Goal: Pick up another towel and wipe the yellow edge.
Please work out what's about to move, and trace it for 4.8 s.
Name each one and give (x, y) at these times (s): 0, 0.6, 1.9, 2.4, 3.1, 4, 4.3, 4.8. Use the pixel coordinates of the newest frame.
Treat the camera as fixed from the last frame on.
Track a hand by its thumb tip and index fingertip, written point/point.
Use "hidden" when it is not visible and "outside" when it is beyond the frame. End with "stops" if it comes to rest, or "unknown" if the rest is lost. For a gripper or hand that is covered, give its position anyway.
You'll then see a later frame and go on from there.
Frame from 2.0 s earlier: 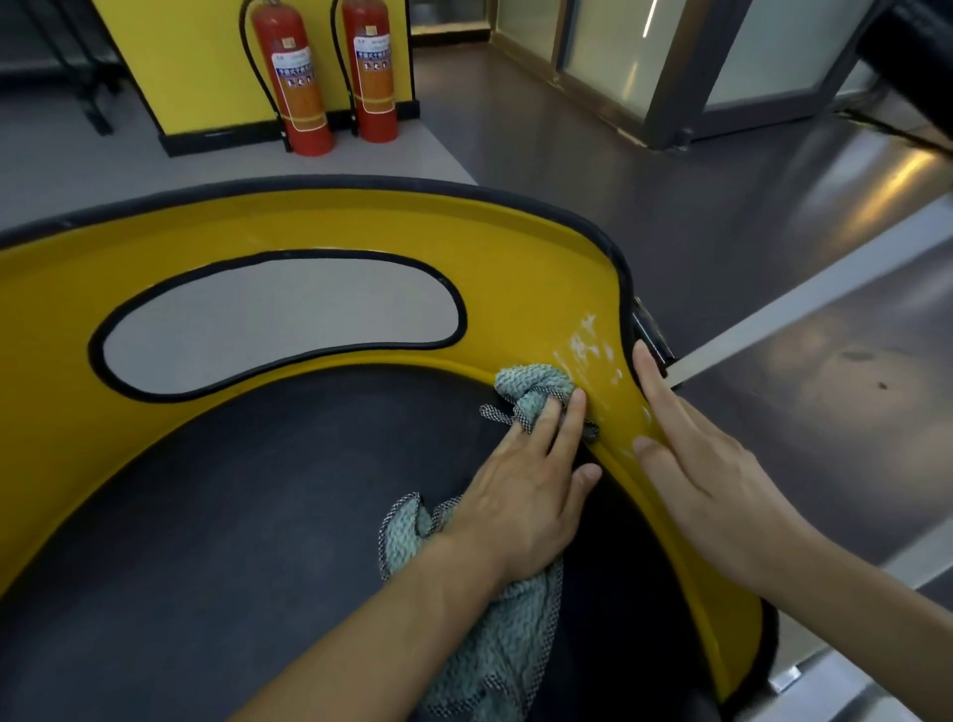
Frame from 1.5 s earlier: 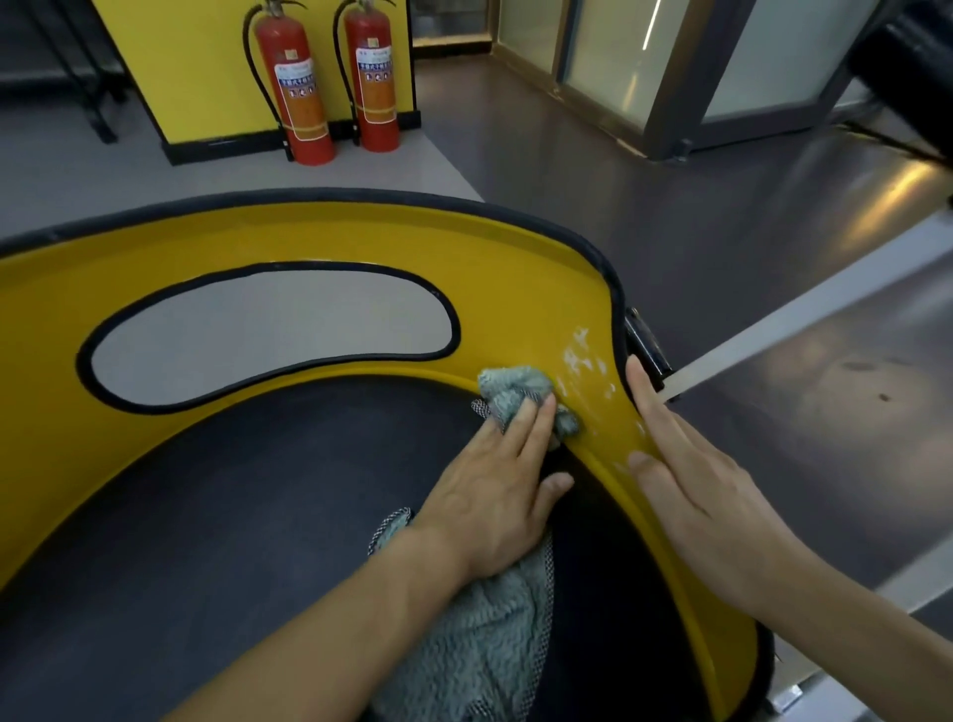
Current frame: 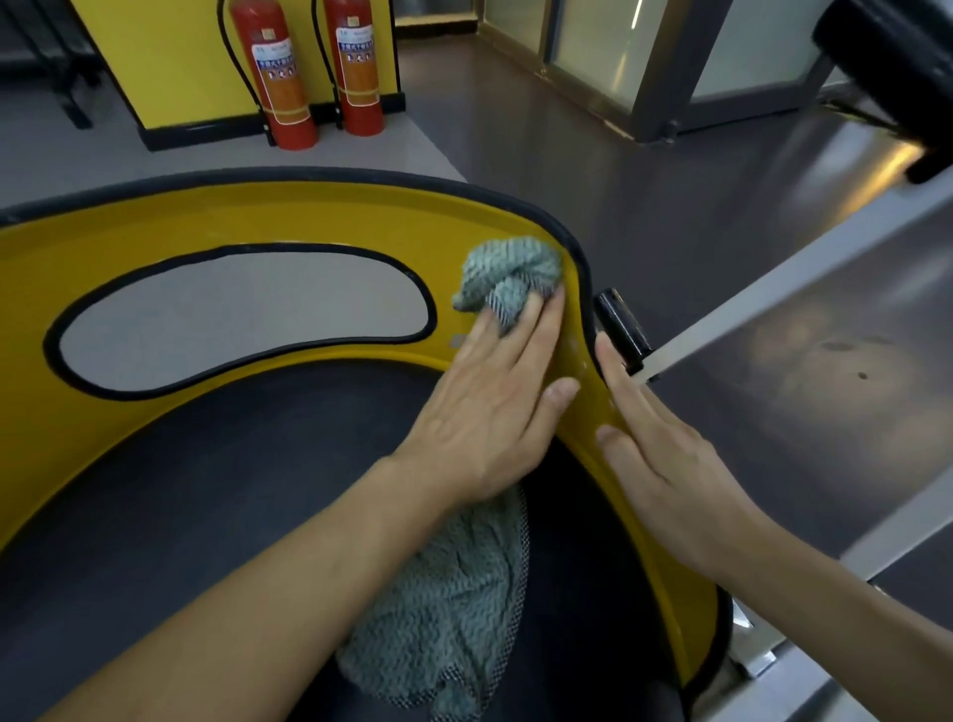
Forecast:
green woven towel: (508, 277) (506, 273) (506, 388) (504, 339) (510, 329) (500, 303) (496, 352) (501, 376)
left hand: (570, 369)/(554, 281) (570, 366)/(551, 279) (556, 433)/(537, 365) (559, 392)/(526, 309) (554, 374)/(528, 281) (569, 429)/(538, 298) (561, 454)/(535, 345) (537, 455)/(553, 378)

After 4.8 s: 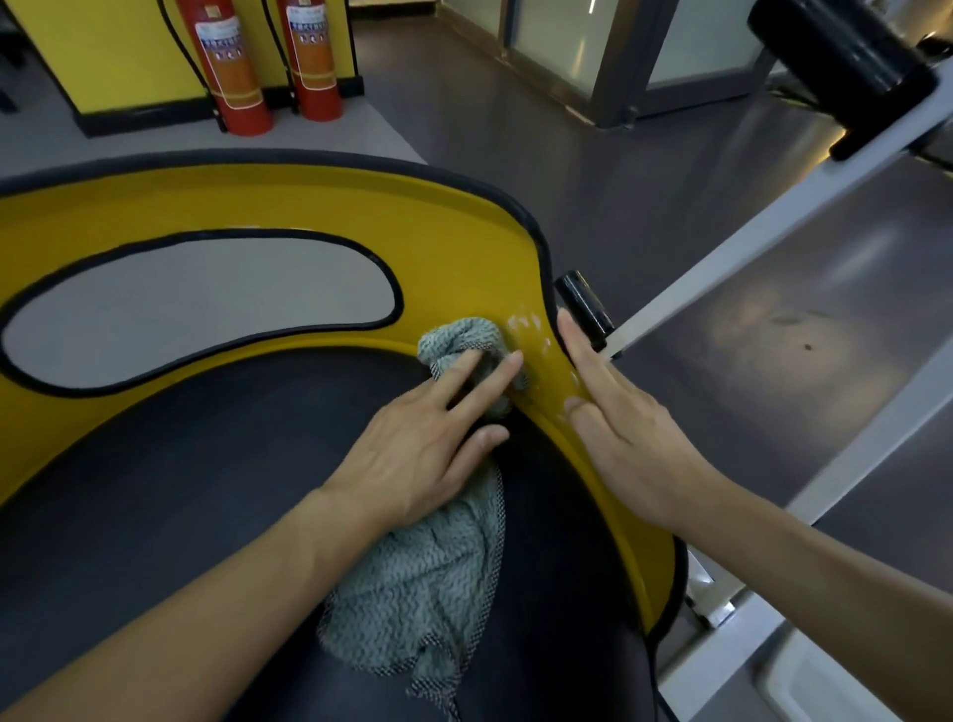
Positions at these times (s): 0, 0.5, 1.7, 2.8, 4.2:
green woven towel: (468, 354) (462, 389) (488, 299) (493, 373) (502, 327)
left hand: (505, 428)/(517, 354) (506, 453)/(502, 383) (529, 386)/(510, 308) (550, 455)/(517, 371) (564, 434)/(536, 334)

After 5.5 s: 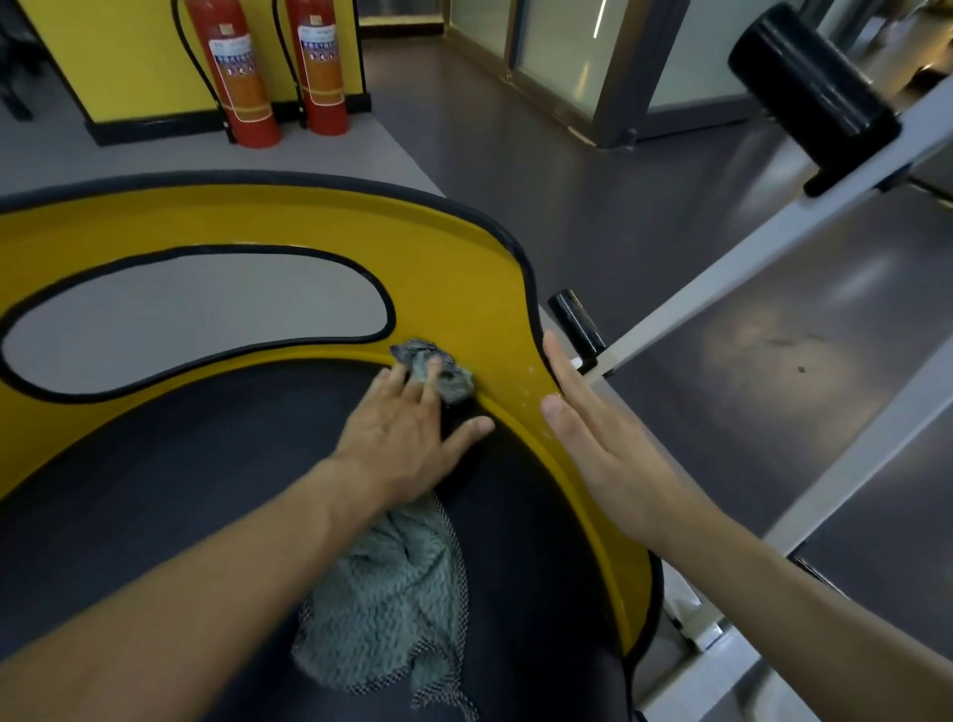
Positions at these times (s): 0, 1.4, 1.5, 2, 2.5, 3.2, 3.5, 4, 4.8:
green woven towel: (433, 369) (505, 401) (517, 410) (498, 402) (498, 397) (520, 383) (531, 432) (523, 424) (529, 406)
left hand: (494, 422)/(435, 367) (544, 463)/(534, 408) (551, 471)/(538, 412) (548, 461)/(519, 412) (553, 446)/(539, 419) (551, 447)/(556, 380) (549, 515)/(557, 482) (535, 509)/(546, 449) (563, 490)/(556, 422)
right hand: (552, 392)/(552, 325) (555, 388)/(549, 330) (556, 390)/(547, 334) (555, 388)/(547, 332) (560, 389)/(547, 331) (580, 380)/(546, 336) (603, 381)/(550, 350) (593, 399)/(560, 353) (641, 456)/(592, 408)

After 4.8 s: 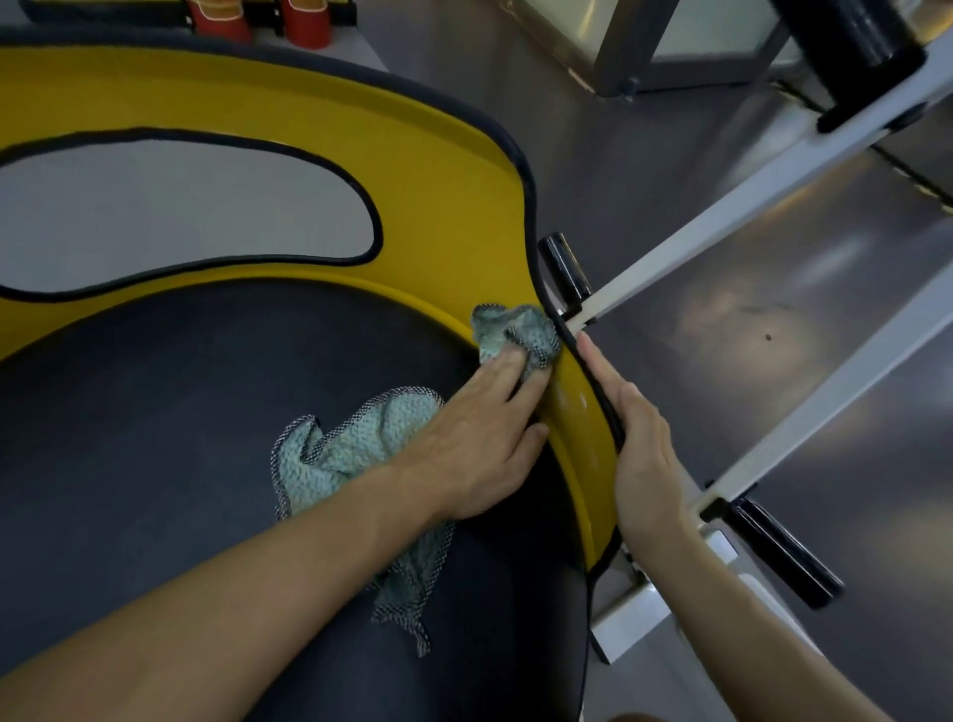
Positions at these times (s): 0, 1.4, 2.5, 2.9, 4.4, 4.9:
green woven towel: (517, 336) (523, 368) (521, 366) (528, 375) (537, 377) (543, 383)
left hand: (544, 418)/(542, 355) (542, 428)/(550, 376) (536, 428)/(544, 357) (541, 432)/(550, 363) (541, 447)/(557, 372) (549, 451)/(566, 382)
right hand: (626, 384)/(580, 339) (599, 398)/(577, 339) (554, 490)/(593, 364) (592, 448)/(598, 365) (613, 445)/(581, 375) (567, 601)/(621, 394)

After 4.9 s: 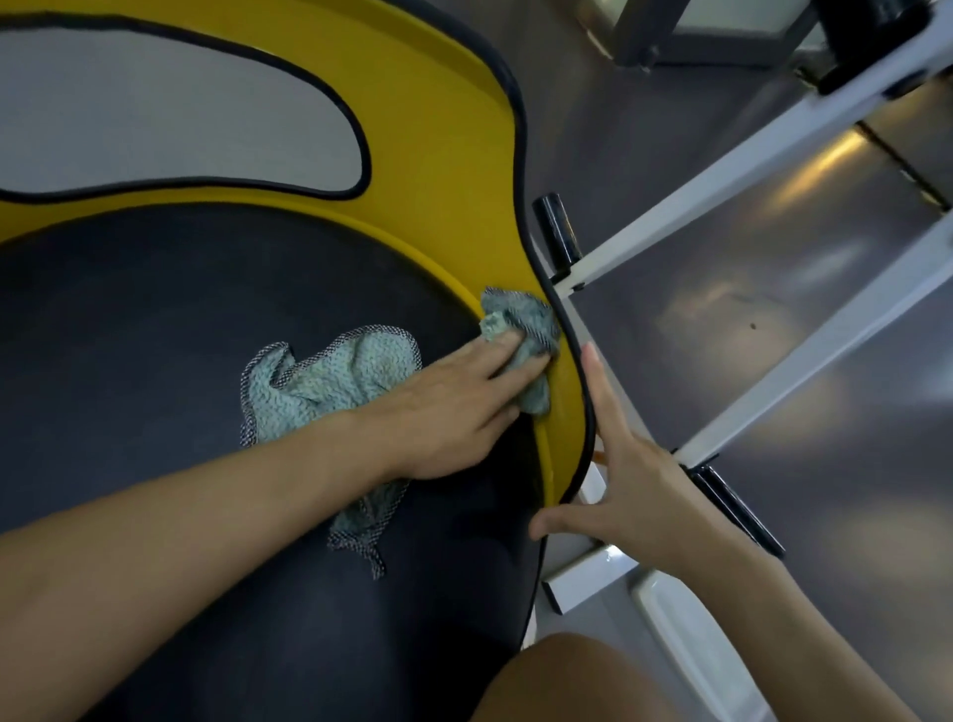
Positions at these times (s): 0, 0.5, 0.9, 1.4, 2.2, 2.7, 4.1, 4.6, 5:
green woven towel: (520, 330) (512, 331) (526, 372) (534, 387) (513, 355) (538, 419) (536, 442) (534, 411) (536, 444)
left hand: (519, 397)/(543, 332) (538, 409)/(537, 331) (538, 445)/(529, 418) (540, 460)/(557, 419) (526, 426)/(523, 422) (525, 493)/(560, 479) (534, 510)/(536, 488) (509, 396)/(505, 331) (523, 500)/(542, 486)
right hand: (517, 530)/(592, 340) (515, 521)/(590, 337) (519, 502)/(592, 337) (555, 457)/(596, 336) (552, 450)/(593, 335) (565, 441)/(593, 336) stops

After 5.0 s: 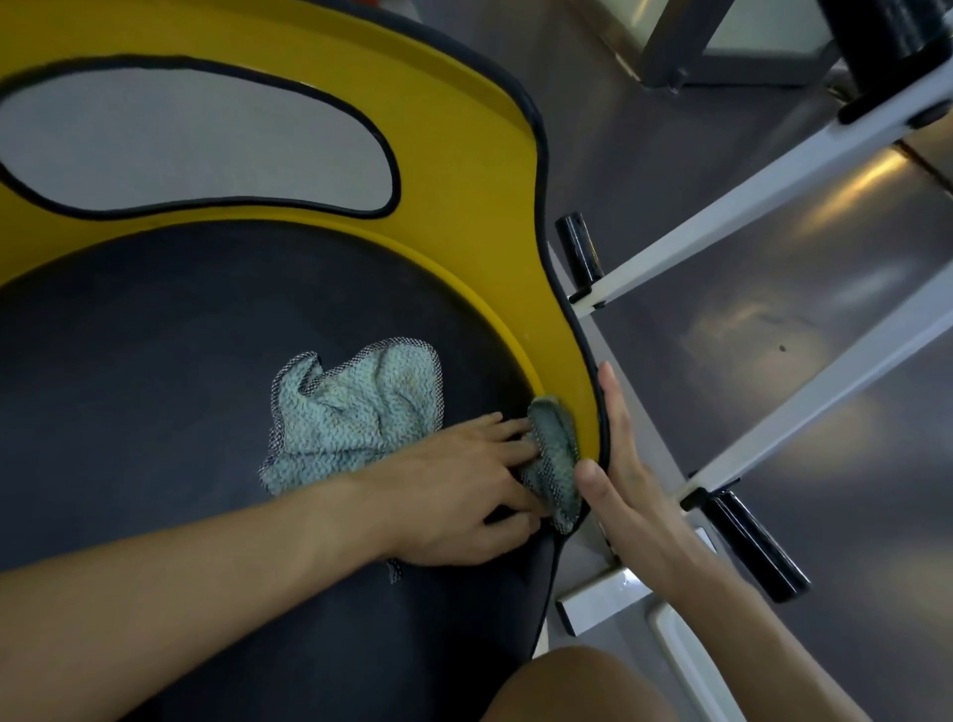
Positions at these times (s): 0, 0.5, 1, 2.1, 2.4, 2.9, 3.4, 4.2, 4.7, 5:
green woven towel: (551, 460) (512, 344) (510, 335) (485, 208) (539, 385) (483, 272) (505, 231) (460, 179) (424, 189) (345, 227)
left hand: (536, 515)/(556, 503) (512, 384)/(515, 360) (524, 379)/(529, 369) (501, 264)/(493, 273) (550, 429)/(541, 418) (508, 313)/(484, 328) (508, 311)/(526, 236) (482, 251)/(476, 194) (441, 254)/(430, 220) (350, 293)/(350, 255)

